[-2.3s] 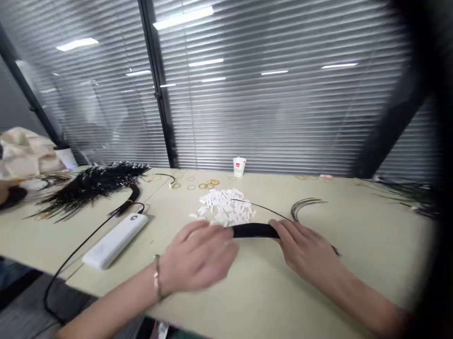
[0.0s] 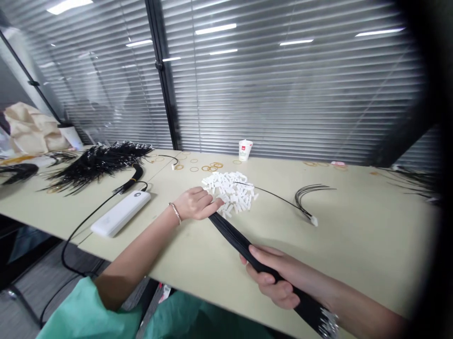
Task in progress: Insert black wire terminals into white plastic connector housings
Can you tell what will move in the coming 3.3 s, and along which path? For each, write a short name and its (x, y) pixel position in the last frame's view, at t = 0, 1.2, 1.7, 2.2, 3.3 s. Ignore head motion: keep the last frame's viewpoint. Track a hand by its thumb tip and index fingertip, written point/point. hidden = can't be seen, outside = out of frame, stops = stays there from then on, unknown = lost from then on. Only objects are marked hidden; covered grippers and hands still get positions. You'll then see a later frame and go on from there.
left hand: (216, 202)/(218, 201) (227, 216)/(223, 209) (213, 199)/(205, 199) (210, 194)/(209, 192) (227, 212)/(216, 212)
right hand: (247, 246)/(244, 260) (254, 247)/(252, 263) (253, 246)/(251, 262) (258, 247)/(256, 264) (252, 248)/(249, 265)

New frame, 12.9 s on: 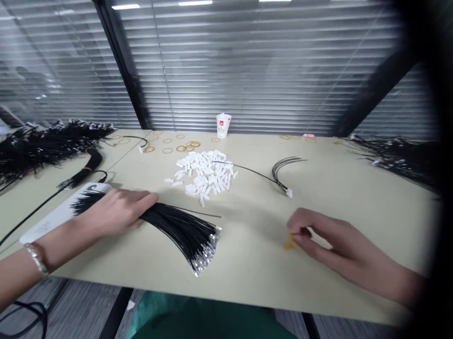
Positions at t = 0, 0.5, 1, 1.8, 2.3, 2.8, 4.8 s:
bundle of black wires: hidden (150, 233) (158, 233) (297, 198) (285, 186) (281, 180) (281, 180)
yellow rubber band: (290, 243) (182, 145) (193, 142) hidden hidden hidden hidden
white connector with black wires: (287, 191) (287, 191) (287, 191) (390, 167) (378, 163) (333, 194) (224, 241)
right hand: (299, 240)/(299, 241) (183, 142)/(184, 145) (239, 170)/(240, 155) (380, 152)/(358, 155) (367, 153)/(356, 143) (294, 181)/(275, 164) unknown

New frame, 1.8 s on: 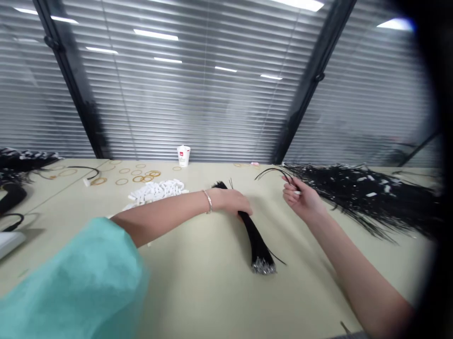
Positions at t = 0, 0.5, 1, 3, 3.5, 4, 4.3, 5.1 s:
bundle of black wires: (247, 221) (238, 210) (230, 206) stops
white connector with black wires: (296, 190) (280, 190) (215, 226) (164, 284) (162, 284) (161, 280) stops
left hand: (245, 220)/(247, 216) (239, 207)/(243, 203) (212, 229)/(214, 212) (164, 293)/(164, 292) (163, 292)/(162, 293) (161, 287)/(163, 292) stops
right hand: (292, 178)/(282, 180) (280, 181)/(274, 173) (223, 210)/(211, 194) unknown

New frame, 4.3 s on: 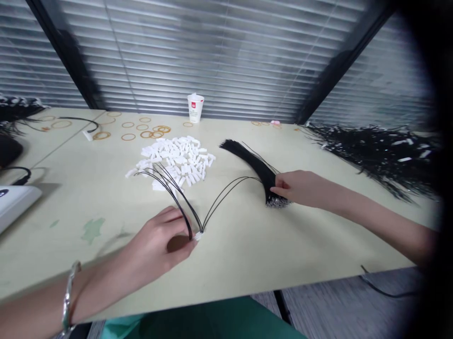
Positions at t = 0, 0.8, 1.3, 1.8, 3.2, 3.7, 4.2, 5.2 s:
single black wire: (273, 169) (274, 161) (241, 125) (188, 176) (186, 186) (175, 180) (200, 180) (196, 183)
single black wire: hidden hidden hidden hidden hidden hidden (254, 231) (244, 238)
right hand: (271, 188)/(285, 193) (287, 169)/(296, 175) (244, 193)/(244, 197) (205, 226)/(207, 225) unknown

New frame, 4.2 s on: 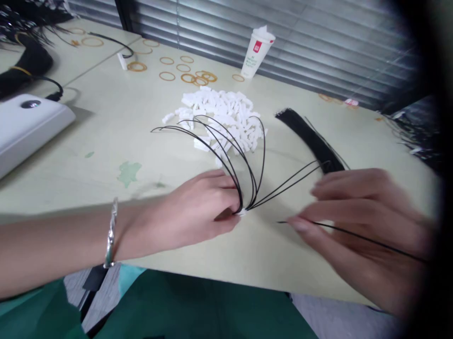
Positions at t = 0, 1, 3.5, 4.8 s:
single black wire: (264, 146) (257, 150) (249, 147) (252, 151)
single black wire: (368, 240) (327, 239) (269, 196) (302, 174)
left hand: (239, 214)/(232, 220) (239, 214)/(237, 222) (238, 206)/(227, 213) (229, 211)/(228, 216)
right hand: (306, 231)/(310, 225) (258, 209)/(258, 211) (295, 232)/(285, 225) (250, 211)/(252, 213)

